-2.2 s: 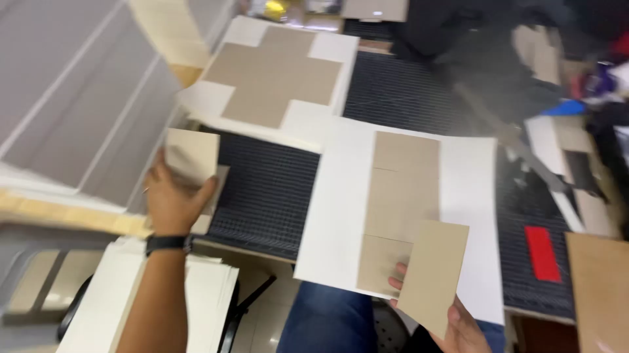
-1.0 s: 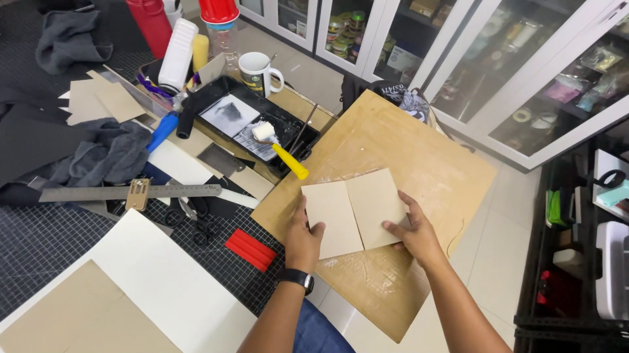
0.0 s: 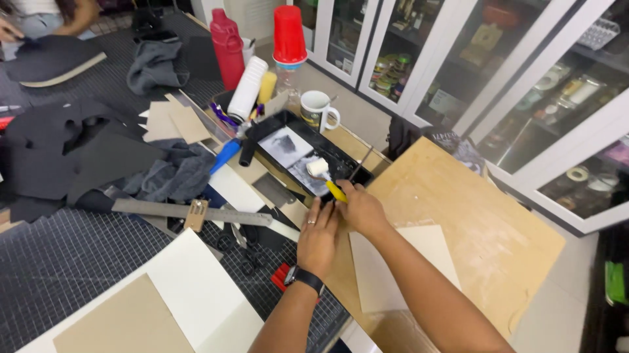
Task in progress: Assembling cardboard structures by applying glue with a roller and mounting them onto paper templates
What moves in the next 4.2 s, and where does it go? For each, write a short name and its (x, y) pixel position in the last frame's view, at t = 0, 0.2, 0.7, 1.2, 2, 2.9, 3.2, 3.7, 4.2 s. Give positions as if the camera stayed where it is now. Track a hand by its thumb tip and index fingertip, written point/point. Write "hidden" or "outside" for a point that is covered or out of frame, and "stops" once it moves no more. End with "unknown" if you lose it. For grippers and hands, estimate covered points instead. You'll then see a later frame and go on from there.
glue roller with yellow handle: (331, 185) (335, 172) (274, 146) (293, 140) (323, 165) (310, 155) (314, 159) (434, 267) (412, 265)
left hand: (336, 228)/(338, 208) (335, 218)/(335, 209) (327, 218)/(325, 199) (331, 218)/(331, 213) (340, 219)/(334, 207) (325, 229)/(330, 209) (325, 231)/(330, 210) (347, 294)/(345, 270) (366, 318)/(344, 273)
right hand: (339, 203)/(338, 183) (347, 178)/(342, 170) (281, 155)/(277, 146) (298, 145)/(298, 137) (332, 168)/(333, 160) (316, 161)/(315, 156) (319, 164)/(318, 158) (447, 288)/(443, 265) (417, 282)/(418, 261)

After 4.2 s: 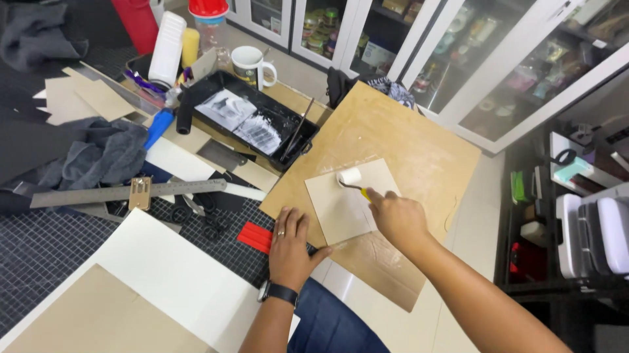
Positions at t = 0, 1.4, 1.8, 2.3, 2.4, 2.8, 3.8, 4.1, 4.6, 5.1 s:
glue roller with yellow handle: (365, 192) (387, 188) (390, 172) (396, 172) (408, 200) (394, 168) (434, 227) (380, 176) (380, 192) (369, 199)
left hand: (333, 249)/(307, 215) (327, 247)/(305, 216) (328, 256)/(305, 216) stops
right hand: (372, 208)/(370, 190) (394, 200)/(394, 191) (398, 182)/(396, 176) (404, 181)/(399, 172) (422, 211)/(415, 203) (400, 179)/(396, 171) (448, 243)/(441, 230) (387, 189)/(384, 179) (389, 204)/(385, 194) (377, 210)/(373, 200)

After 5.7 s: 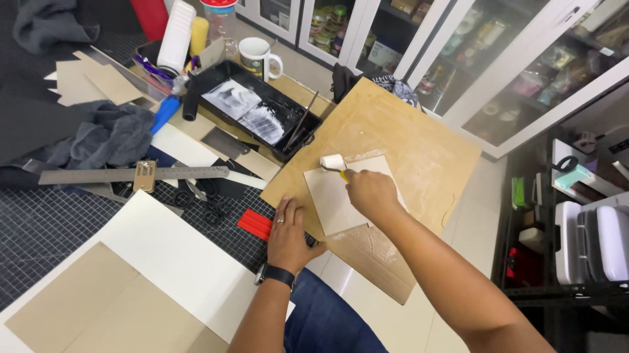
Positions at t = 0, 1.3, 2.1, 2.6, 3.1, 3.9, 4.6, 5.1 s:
glue roller with yellow handle: (344, 175) (337, 214) (343, 184) (258, 108) (234, 100) (269, 116) (294, 115) (346, 210)
left hand: (325, 246)/(305, 211) (325, 246)/(298, 213) (302, 232)/(298, 212) (302, 233)/(296, 209) (297, 232)/(290, 210) (298, 232)/(292, 213) (302, 237)/(294, 217) (303, 234)/(296, 216)
right hand: (351, 187)/(349, 178) (348, 229)/(348, 220) (355, 196)/(352, 180) (261, 112)/(259, 104) (238, 106)/(237, 97) (277, 113)/(275, 121) (304, 124)/(303, 109) (356, 227)/(353, 215)

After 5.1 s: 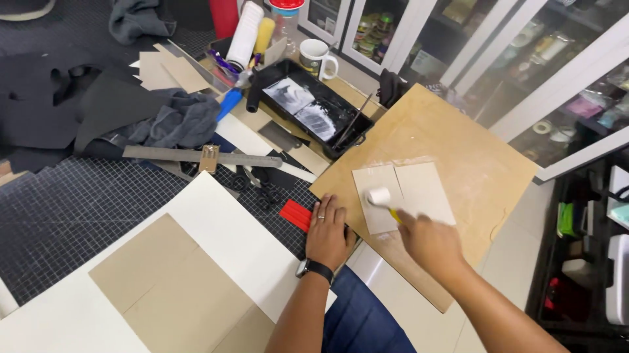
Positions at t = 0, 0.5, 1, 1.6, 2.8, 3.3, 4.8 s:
glue roller with yellow handle: (393, 212) (385, 206) (376, 195) (414, 238) (435, 237) (430, 226) (449, 201)
right hand: (403, 229)/(399, 217) (393, 221)/(392, 212) (384, 208)/(383, 200) (424, 251)/(421, 242) (449, 252)/(445, 241) (443, 244)/(436, 232) (458, 217)/(451, 205)

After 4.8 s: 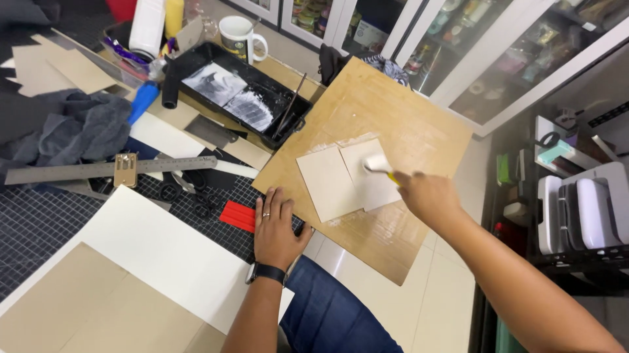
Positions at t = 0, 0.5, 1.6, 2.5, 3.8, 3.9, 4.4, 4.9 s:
small rectangular cardboard panel: (329, 182) (329, 182) (329, 182) (328, 184) (323, 173) (321, 179) (288, 248) (256, 303)
glue roller with yellow handle: (392, 176) (396, 168) (356, 135) (272, 124) stops
left hand: (306, 224)/(292, 203) (306, 224)/(291, 202) (307, 226)/(293, 205) (330, 230)/(315, 205) (317, 205)/(296, 194) (314, 212)/(296, 200) (275, 310)/(266, 284) outside
right hand: (403, 191)/(396, 180) (406, 181)/(400, 170) (367, 148)/(361, 133) (360, 238)/(357, 225) (349, 219)/(339, 211) (354, 216)/(336, 211) (320, 238)/(283, 248) (285, 302)/(215, 308)

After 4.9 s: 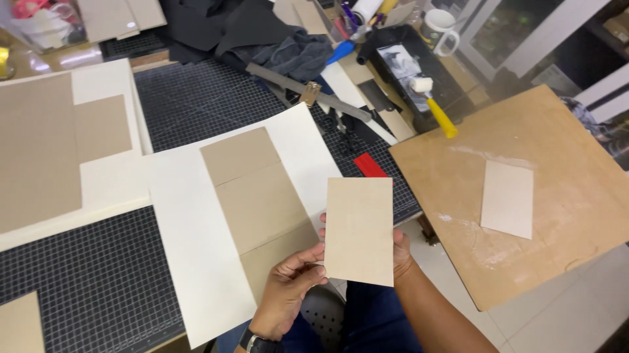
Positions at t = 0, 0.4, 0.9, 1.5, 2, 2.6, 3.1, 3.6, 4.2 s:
small rectangular cardboard panel: (360, 230) (352, 241) (341, 230) (363, 250) (367, 280) (360, 265) (326, 229) (315, 185) (314, 179)
left hand: (322, 271)/(323, 246) (314, 285)/(316, 260) (303, 279)/(302, 254) (317, 290)/(319, 264) (314, 293)/(368, 279) (365, 348)/(326, 191) (331, 253)/(290, 165) (281, 188)/(279, 179) (282, 188)/(286, 172)
right hand: (408, 225)/(345, 205) (395, 234)/(340, 213) (399, 211)/(378, 196) (393, 284)/(344, 243) unknown

